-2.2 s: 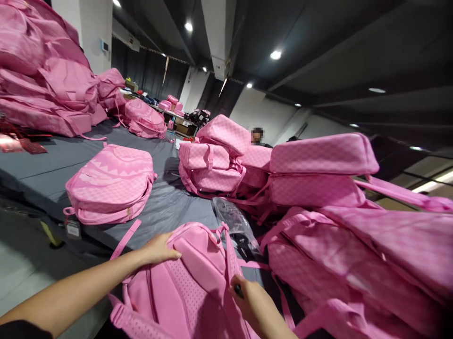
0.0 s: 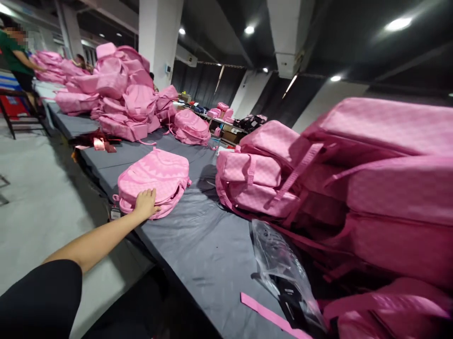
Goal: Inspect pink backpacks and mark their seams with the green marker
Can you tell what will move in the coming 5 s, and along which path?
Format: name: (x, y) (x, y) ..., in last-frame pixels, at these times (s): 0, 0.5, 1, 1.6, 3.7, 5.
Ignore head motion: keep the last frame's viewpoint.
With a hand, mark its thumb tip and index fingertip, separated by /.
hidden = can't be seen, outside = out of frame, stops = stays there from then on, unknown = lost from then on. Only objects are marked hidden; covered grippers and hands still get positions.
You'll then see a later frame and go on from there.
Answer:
pink backpack: (154, 182) (137, 182) (182, 266) (192, 283) (204, 302) (211, 259)
green marker: hidden hidden (230, 315) (248, 318) outside (262, 332)
left hand: (160, 209)/(158, 193) (148, 183)/(150, 186) unknown

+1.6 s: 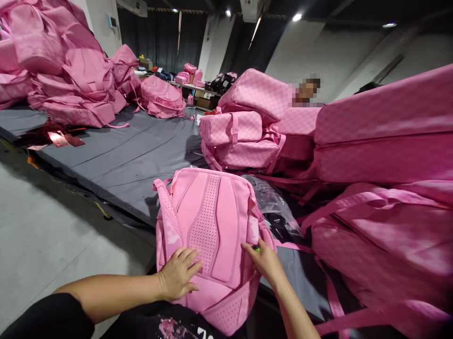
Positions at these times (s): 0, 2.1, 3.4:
pink backpack: (210, 240) (225, 251) (222, 216)
green marker: (257, 250) (262, 264) (272, 254)
left hand: (200, 287)/(206, 263) (236, 223)/(231, 215) (241, 241)/(238, 238)
right hand: (245, 243)/(248, 247) (251, 256)/(251, 258) (254, 242)/(258, 245)

